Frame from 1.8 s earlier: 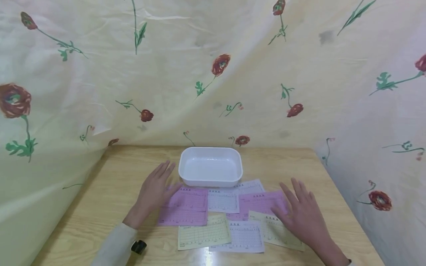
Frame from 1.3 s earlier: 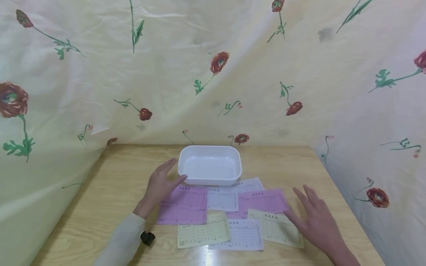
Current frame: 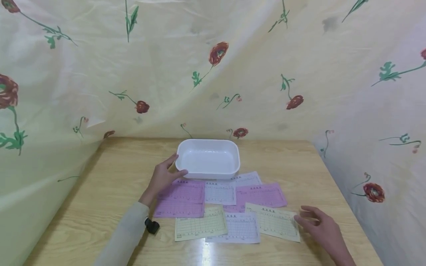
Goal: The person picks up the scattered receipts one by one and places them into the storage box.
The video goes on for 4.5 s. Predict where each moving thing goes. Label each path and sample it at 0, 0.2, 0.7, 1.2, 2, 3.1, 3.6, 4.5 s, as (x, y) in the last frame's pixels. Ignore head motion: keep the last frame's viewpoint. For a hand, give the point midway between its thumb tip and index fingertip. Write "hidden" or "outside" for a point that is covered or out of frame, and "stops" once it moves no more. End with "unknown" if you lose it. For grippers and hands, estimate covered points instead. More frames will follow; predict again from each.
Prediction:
yellow paper receipt: (272, 222) (272, 222) (270, 223) (270, 224) (276, 221) (281, 196) (278, 180) (255, 154)
right hand: (305, 210) (302, 212) (299, 216) (299, 221) (306, 212) (314, 191) (312, 176) (285, 149)

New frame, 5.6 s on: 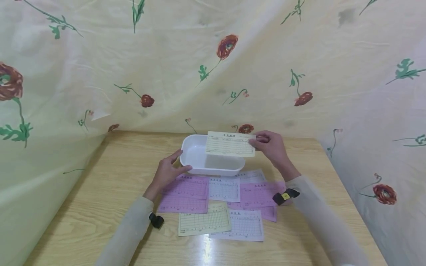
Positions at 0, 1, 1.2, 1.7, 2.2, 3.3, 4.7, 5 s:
yellow paper receipt: (230, 144) (209, 148) (207, 150) (205, 153) (204, 155) (207, 160) stops
right hand: (258, 139) (234, 141) (231, 141) (227, 144) (225, 145) (242, 143) (291, 172) (291, 177)

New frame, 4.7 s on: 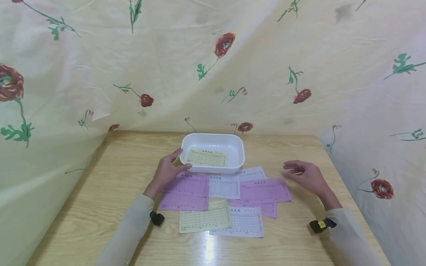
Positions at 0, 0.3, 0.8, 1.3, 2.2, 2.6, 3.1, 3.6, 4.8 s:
pink paper receipt: (265, 191) (265, 191) (265, 191) (265, 191) (266, 191) (266, 191) (268, 188) (270, 187) (279, 170)
right hand: (290, 169) (290, 174) (290, 178) (289, 180) (288, 181) (290, 180) (292, 179) (296, 178) (309, 165)

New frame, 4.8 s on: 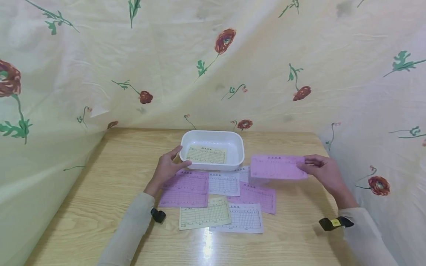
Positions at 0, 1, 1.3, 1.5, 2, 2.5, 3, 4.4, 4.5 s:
pink paper receipt: (279, 167) (263, 144) (251, 141) (244, 140) (224, 140) (211, 141) (207, 146) (206, 155) (206, 155)
right hand: (308, 163) (293, 139) (279, 136) (271, 135) (251, 134) (237, 135) (231, 139) stops

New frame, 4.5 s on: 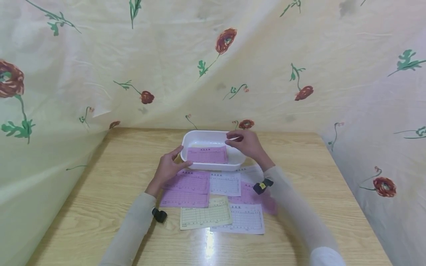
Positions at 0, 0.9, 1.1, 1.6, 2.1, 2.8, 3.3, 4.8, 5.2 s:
pink paper receipt: (253, 197) (253, 197) (253, 197) (253, 197) (253, 197) (253, 197) (254, 197) (261, 191) (267, 184)
right hand: (233, 139) (264, 153) (269, 159) (280, 175) (283, 187) (282, 191) (280, 192) (288, 184) (297, 179)

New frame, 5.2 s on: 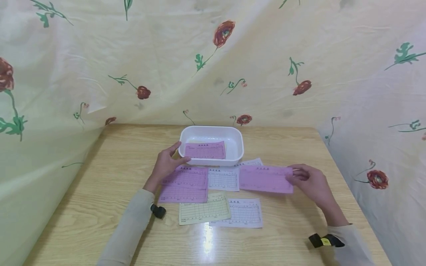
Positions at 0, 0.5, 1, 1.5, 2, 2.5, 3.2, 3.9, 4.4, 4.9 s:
pink paper receipt: (266, 179) (269, 173) (271, 163) (264, 152) (252, 141) (235, 135) (216, 136) (205, 145) (205, 148) (206, 150)
right hand: (295, 173) (301, 168) (302, 159) (295, 147) (283, 135) (264, 129) (242, 129) (227, 136) (225, 137) (233, 132)

